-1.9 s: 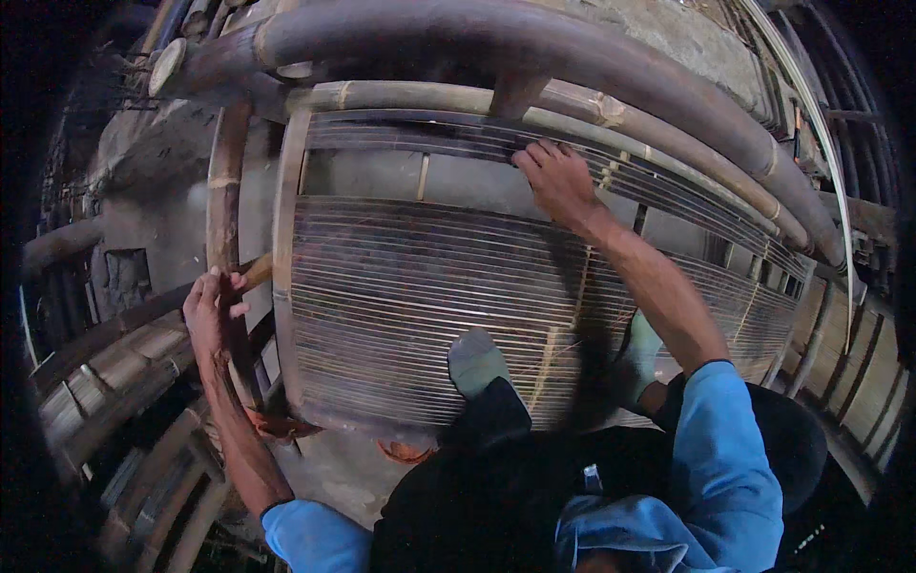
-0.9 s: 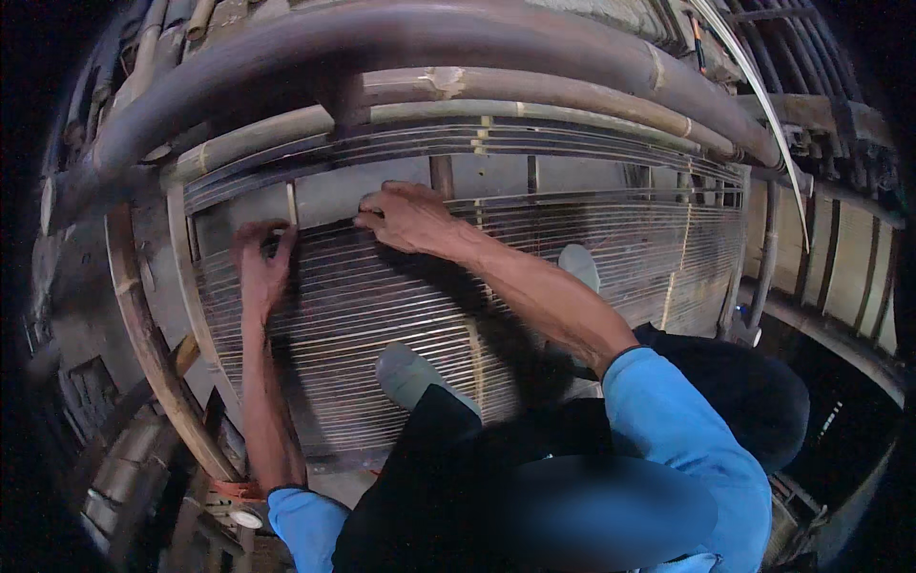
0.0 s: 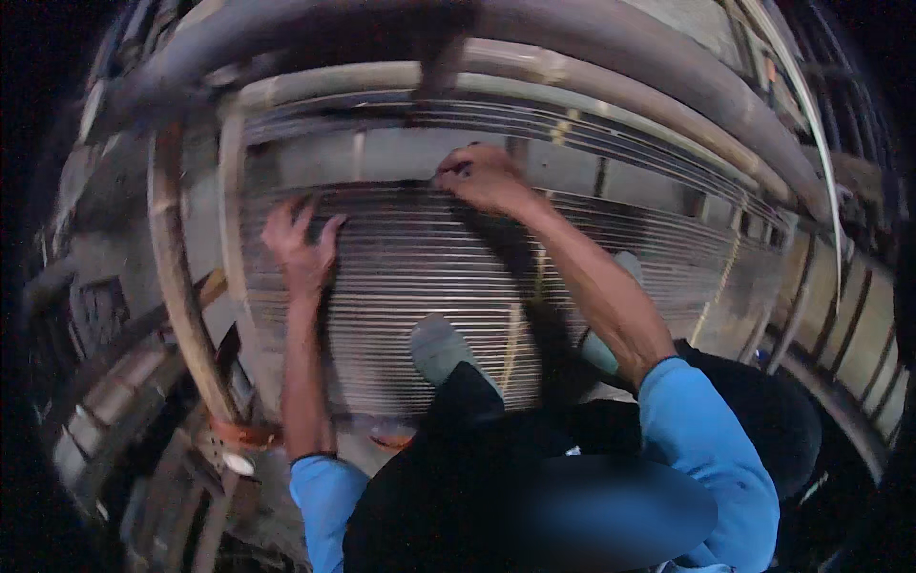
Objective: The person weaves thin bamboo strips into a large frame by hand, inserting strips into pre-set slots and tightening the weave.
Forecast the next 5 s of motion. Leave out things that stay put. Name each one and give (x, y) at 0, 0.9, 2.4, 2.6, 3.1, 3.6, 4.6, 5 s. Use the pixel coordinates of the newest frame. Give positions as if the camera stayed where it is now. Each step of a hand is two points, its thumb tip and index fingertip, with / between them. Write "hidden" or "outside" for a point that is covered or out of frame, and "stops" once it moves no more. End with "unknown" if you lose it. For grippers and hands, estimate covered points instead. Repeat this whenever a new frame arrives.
long dark bamboo slat: (551, 193) (558, 194) (556, 196) (548, 197) (583, 201) (596, 202) (625, 206) (625, 206)
thin red binding cord: (338, 203) (299, 238) (312, 237) (283, 271) (306, 227) hidden hidden hidden
thin red binding cord: hidden hidden hidden hidden hidden (576, 225) (586, 245) (616, 247)
left hand: (336, 216)/(315, 197) (182, 320)/(187, 305) (258, 312)/(263, 309) (198, 403)/(223, 409) (172, 304)/(189, 319) (343, 182)/(329, 172) (473, 181)/(462, 175) (590, 207)/(577, 220)
right hand: (432, 187)/(440, 178) (407, 170)/(427, 167) (399, 174)/(410, 167) (385, 179)/(395, 175) (478, 162)/(478, 153) (609, 232)/(579, 221) (620, 216)/(619, 225) (682, 259)/(684, 245)

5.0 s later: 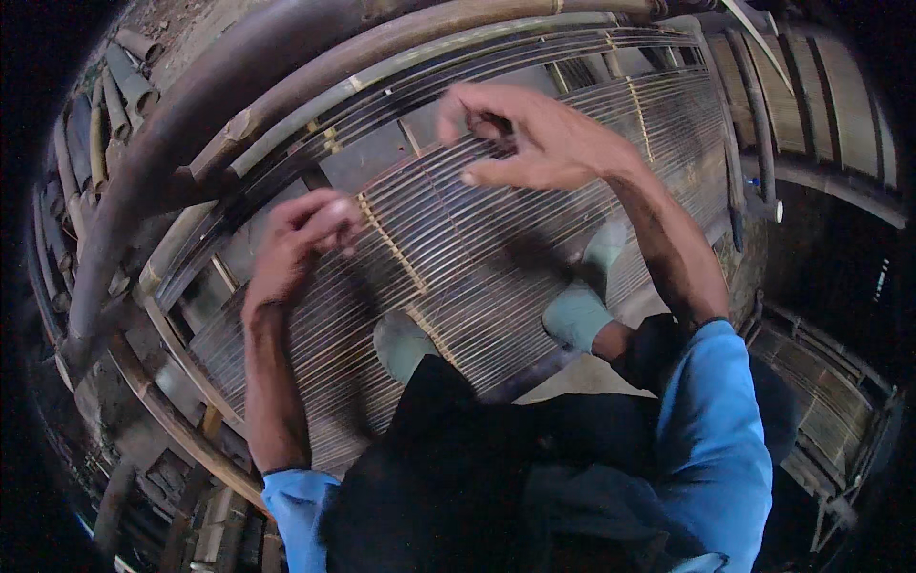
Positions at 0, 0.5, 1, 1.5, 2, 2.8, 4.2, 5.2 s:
thin red binding cord: (441, 201) (435, 207) (439, 216) (399, 217) (416, 193) (436, 194) hidden hidden
thin red binding cord: hidden hidden hidden hidden hidden hidden (555, 132) (614, 172)
left hand: (346, 206)/(357, 219) (339, 188)/(328, 190) (397, 166)/(392, 140) (347, 263)/(361, 270) (379, 306)/(384, 335) (437, 331)/(413, 315) (527, 103)/(512, 102) (555, 106)/(540, 113)
right hand: (470, 176)/(467, 159) (429, 135)/(422, 126) (432, 148)/(432, 140) (417, 171)/(416, 148) (396, 289)/(415, 265) (470, 268)/(440, 269) (561, 96)/(554, 83) (698, 237)/(693, 243)

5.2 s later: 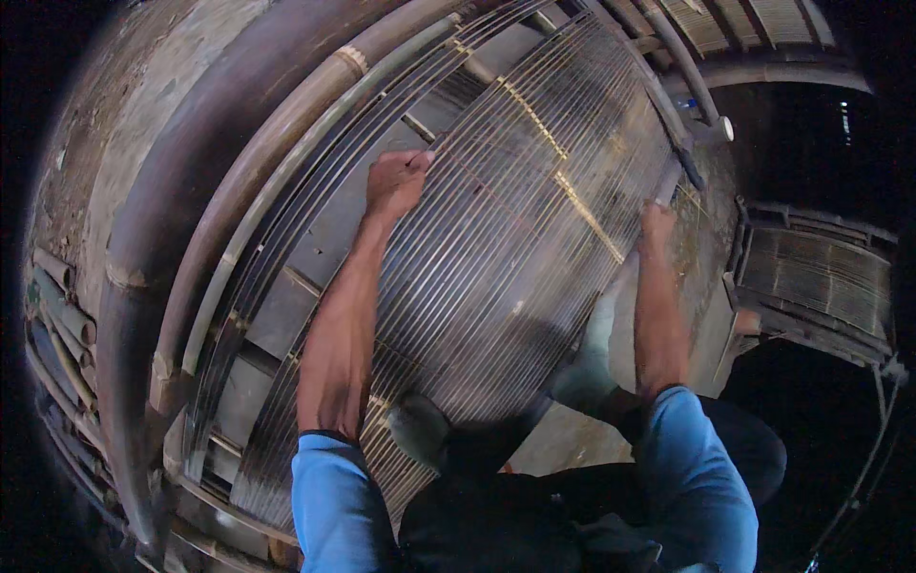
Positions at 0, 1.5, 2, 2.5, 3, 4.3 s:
long dark bamboo slat: (389, 226) (389, 226) (389, 226) (407, 181) (364, 232) (364, 232)
thin red binding cord: (530, 179) (457, 160) (593, 223) (467, 198) (467, 198) hidden
left hand: (429, 152)/(420, 165) (417, 155)/(413, 169) (429, 155)/(409, 170) (410, 170)/(390, 183) (342, 248)/(331, 235) (520, 48)/(505, 62)
right hand: (649, 197)/(646, 204) (498, 155)/(488, 176) (758, 293)/(771, 296) (611, 145)/(610, 122) (564, 22)/(554, 15) (547, 24)/(551, 23)

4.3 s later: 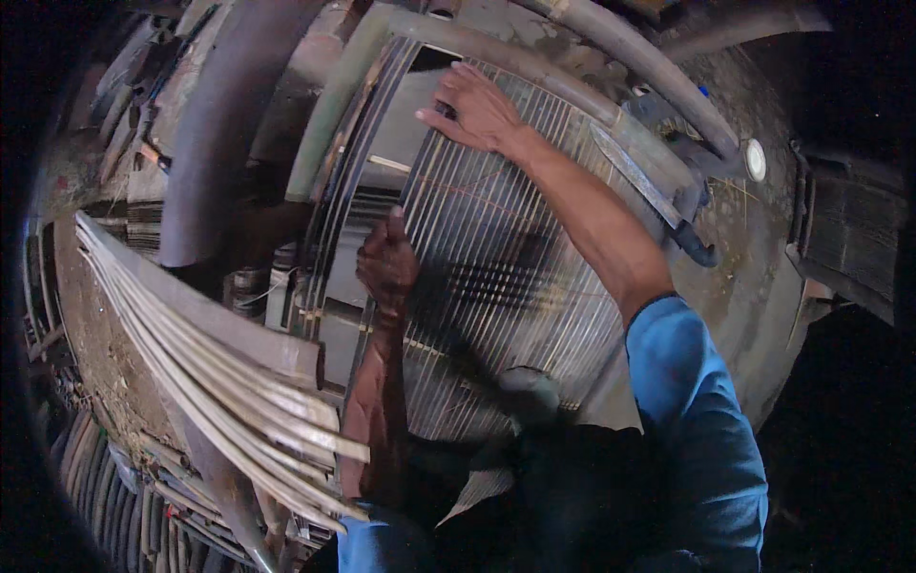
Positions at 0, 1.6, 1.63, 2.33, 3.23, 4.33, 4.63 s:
thin red binding cord: (465, 191) (455, 184) (450, 186) (458, 187) (443, 182) (465, 190) (510, 199)
left hand: (394, 211)/(396, 221) (382, 191)/(372, 195) (381, 188)/(372, 191) (391, 157)/(374, 128) (394, 185)/(376, 175) (403, 194)/(397, 200) (338, 261)/(321, 241)
right hand: (422, 126)/(438, 101) (364, 132)/(391, 132) (361, 136)/(391, 138) (512, 92)/(488, 76) (486, 101)/(467, 130) (545, 202)/(541, 231) (630, 278)/(644, 273)

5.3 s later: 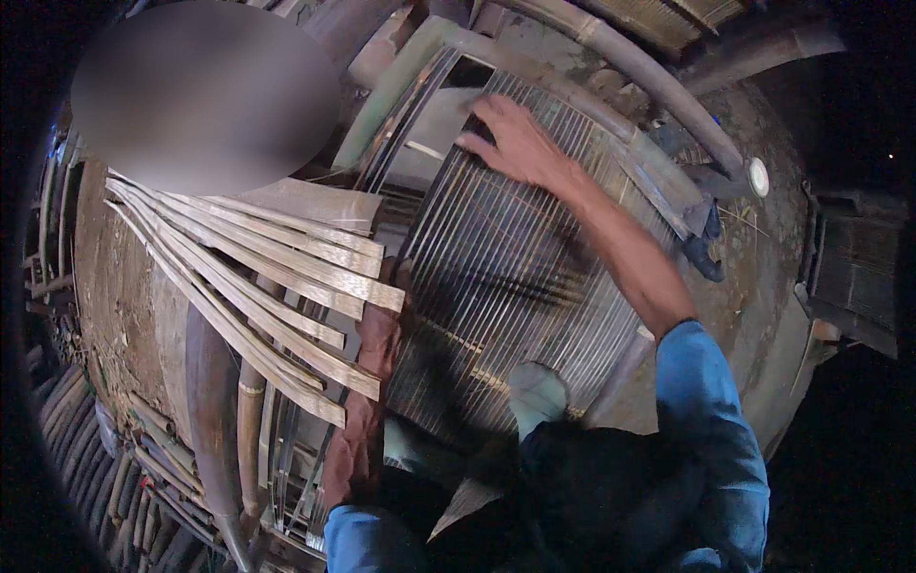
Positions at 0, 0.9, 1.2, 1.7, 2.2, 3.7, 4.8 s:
thin red binding cord: (501, 183) hidden hidden (490, 187) (519, 187) (469, 148) (454, 156)
left hand: (396, 272)/(387, 267) (354, 348)/(354, 345) (359, 344)/(358, 345) (407, 286)/(387, 273) (519, 195)/(516, 173) (462, 162)/(443, 132) (438, 171)/(441, 178)
right hand: (464, 143)/(468, 111) (461, 134)/(460, 102) (453, 143)/(468, 107) (479, 184)/(487, 175) (525, 206)/(523, 206) (487, 124)/(492, 106) (507, 95)/(485, 111)

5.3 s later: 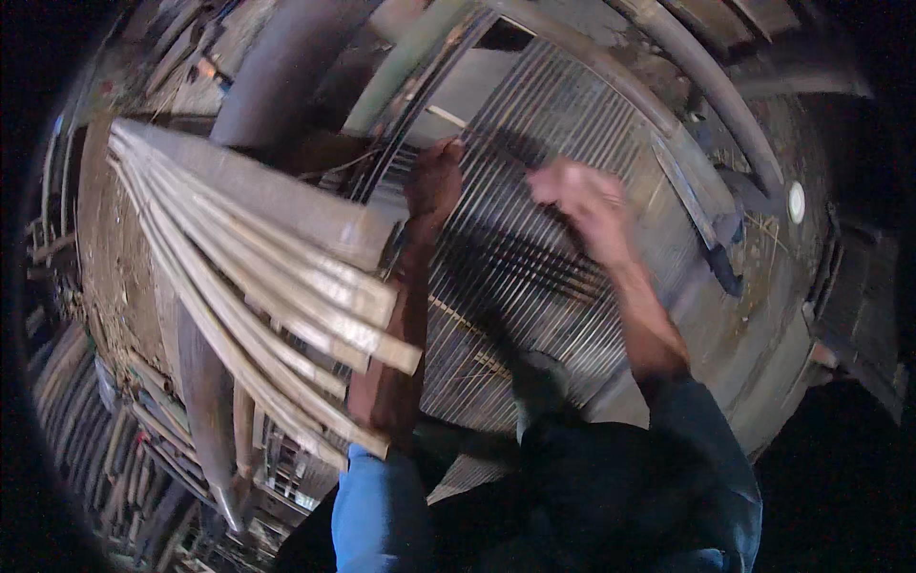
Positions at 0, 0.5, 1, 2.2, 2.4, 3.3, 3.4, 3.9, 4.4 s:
thin red binding cord: hidden hidden (369, 363) (378, 339) (380, 341) (349, 359) (348, 361) (354, 383) (336, 362)
left hand: (437, 145)/(434, 145) (349, 385)/(344, 371) (317, 478)/(310, 466) (337, 322)/(338, 323) (334, 328)/(335, 322) (347, 353)/(309, 326) (349, 353)/(307, 330) (357, 425)/(340, 410) (329, 408)/(339, 399)
right hand: (557, 170)/(530, 191) (465, 289)/(454, 277) (351, 370)/(356, 350) (344, 311)/(343, 296) (347, 314)/(351, 295) (340, 351)/(342, 344) (341, 355)/(341, 347) (343, 326)/(349, 309) (330, 321)/(350, 300)

